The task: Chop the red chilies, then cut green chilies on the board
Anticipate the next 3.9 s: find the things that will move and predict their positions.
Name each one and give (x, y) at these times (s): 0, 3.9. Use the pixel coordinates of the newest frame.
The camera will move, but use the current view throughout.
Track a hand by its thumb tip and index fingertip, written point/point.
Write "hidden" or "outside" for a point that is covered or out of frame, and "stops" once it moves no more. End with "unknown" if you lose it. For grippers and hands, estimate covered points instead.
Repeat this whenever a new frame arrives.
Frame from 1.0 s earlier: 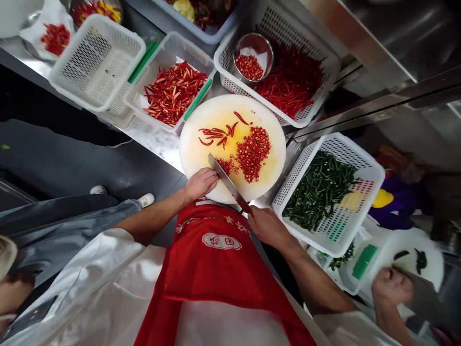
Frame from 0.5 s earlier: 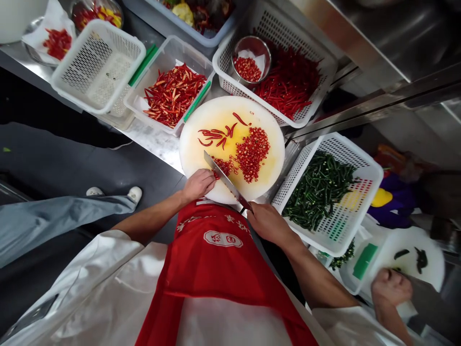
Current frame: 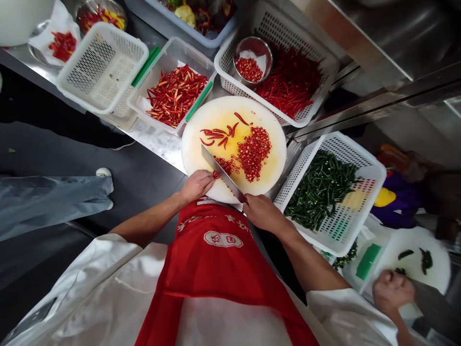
left hand: (214, 183)/(217, 181) (216, 103)/(218, 107)

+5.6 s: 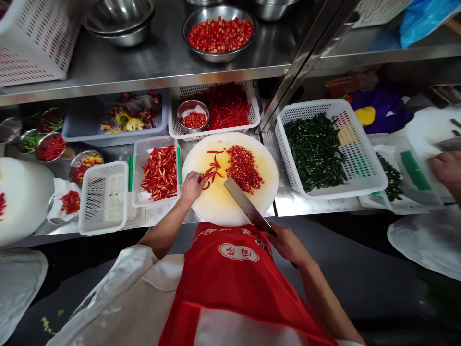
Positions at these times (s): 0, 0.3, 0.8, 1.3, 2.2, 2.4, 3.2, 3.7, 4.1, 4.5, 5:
steel cleaver with black handle: (249, 206) (247, 206) (247, 207) (249, 211) (263, 210) (264, 209) (243, 199) (243, 199) (245, 200) (242, 194) (243, 193)
bunch of red chilies: (208, 177) (207, 176) (207, 177) (208, 177) (215, 174) (212, 179) (220, 190) (222, 188) (226, 188) stops
left hand: (202, 180)/(203, 178) (197, 177)/(202, 172) (197, 183)/(199, 183) (209, 171)/(206, 171) (218, 174)/(215, 173) (215, 180)/(212, 177) (217, 199)/(216, 195) (228, 204)/(228, 204) (227, 193)/(227, 191) stops
right hand: (264, 231)/(261, 233) (263, 231)/(262, 235) (260, 232)/(259, 238) (260, 237)/(256, 239) (282, 235)/(279, 239) (285, 234)/(277, 233) (259, 229)/(251, 220) (259, 231)/(250, 218) (262, 225)/(257, 221) (266, 218)/(264, 216) (272, 218)/(268, 215)

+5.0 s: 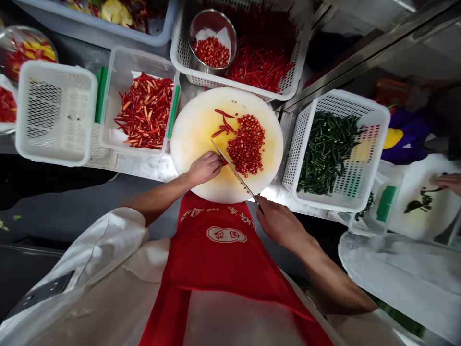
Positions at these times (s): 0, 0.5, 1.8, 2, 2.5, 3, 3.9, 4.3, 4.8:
steel cleaver with black handle: (237, 174) (234, 167) (235, 170) (237, 174) (233, 172) (229, 169) (221, 168) stops
bunch of red chilies: (221, 161) (219, 161) (218, 161) (217, 162) (217, 162) (214, 163) (211, 169) (209, 169) (206, 170)
left hand: (221, 168)/(222, 168) (220, 168)/(222, 167) (218, 169)/(219, 169) (218, 168)/(220, 168) (217, 169)/(218, 169) (216, 170)/(217, 169) (212, 172)/(213, 170) (208, 172)/(210, 171) (204, 170)/(207, 169)
right hand: (258, 210)/(253, 204) (253, 198)/(251, 195) (255, 198)/(254, 198) (253, 198)/(252, 199) (254, 199)/(254, 200) (248, 196)/(249, 197) (236, 194)/(237, 194) (233, 196)/(234, 196) (231, 200)/(232, 201)

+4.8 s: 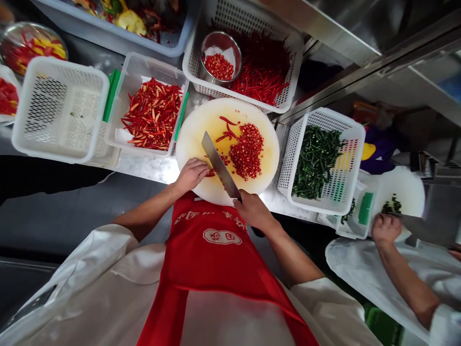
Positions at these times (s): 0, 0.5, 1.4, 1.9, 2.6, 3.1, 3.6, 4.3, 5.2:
steel cleaver with black handle: (224, 173) (223, 175) (217, 176) (212, 175) (251, 186) (239, 194) (235, 180) (248, 179) (229, 175)
bunch of red chilies: (228, 130) (228, 130) (228, 130) (228, 130) (226, 131) (230, 132) (213, 128) (207, 150) (208, 159)
left hand: (209, 171)/(211, 171) (205, 172)/(206, 172) (203, 175)/(204, 174) (201, 174)/(203, 174) (220, 147)/(219, 147) (230, 139)/(233, 135) (215, 130)/(216, 128) (209, 154)/(209, 152) (206, 165)/(205, 160)
right hand: (234, 201)/(234, 202) (231, 203)/(231, 204) (223, 202)/(222, 203) (217, 202)/(217, 201) (251, 211)/(251, 220) (249, 219)/(243, 225) (239, 204)/(237, 209) (248, 202)/(249, 208) (236, 204)/(234, 203)

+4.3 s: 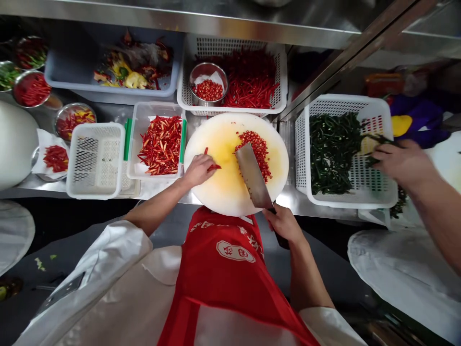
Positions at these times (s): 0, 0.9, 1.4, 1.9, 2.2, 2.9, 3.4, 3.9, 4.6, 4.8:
steel cleaver with black handle: (258, 185) (238, 185) (236, 183) (236, 182) (235, 181) (236, 182) (233, 176) (226, 175) (235, 188) (225, 178)
bunch of red chilies: (212, 165) (214, 174) stops
left hand: (214, 169)/(215, 167) (213, 180)/(212, 176) (219, 176)/(217, 172) (221, 182)/(222, 180) (221, 181)/(222, 180) (221, 180)/(223, 180) (220, 182)/(221, 180) stops
right hand: (263, 209)/(266, 215) (251, 214)/(249, 213) (250, 211)/(250, 214) (252, 210)/(253, 213) (251, 208)/(252, 212) (246, 204)/(247, 207) (248, 202)/(249, 206) (241, 199)/(242, 201) (251, 213)/(251, 217) (240, 203)/(241, 203)

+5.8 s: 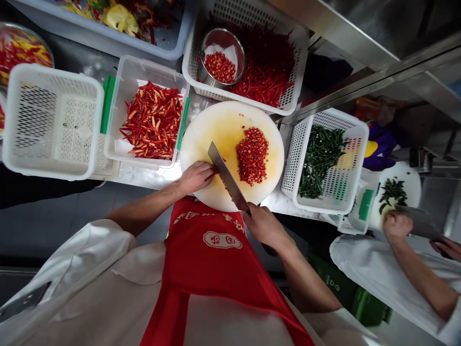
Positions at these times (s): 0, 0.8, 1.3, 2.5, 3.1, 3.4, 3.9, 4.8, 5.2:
steel cleaver with black handle: (231, 185) (224, 178) (226, 182) (220, 184) (215, 184) (247, 174) (274, 179) (259, 190) (255, 193)
bunch of red chilies: (215, 170) (212, 169) (209, 170) (202, 171) hidden hidden hidden hidden hidden
pile of chopped red chilies: (252, 155) (252, 155) (252, 155) (252, 155) (252, 155) (255, 156) (240, 154) (247, 149) (245, 148)
left hand: (213, 176)/(215, 175) (212, 174)/(211, 172) (209, 174)/(209, 174) (199, 174)/(203, 174) (190, 162)/(191, 161) (203, 165)/(201, 161) (241, 145)/(231, 134) (261, 173)/(251, 156) (257, 171)/(248, 160)
right hand: (242, 209)/(242, 213) (235, 204)/(235, 207) (237, 208)/(238, 213) (225, 207)/(225, 209) (222, 207)/(220, 210) (246, 197)/(248, 204) (269, 201)/(270, 204) (260, 211)/(262, 216) (255, 213)/(259, 218)

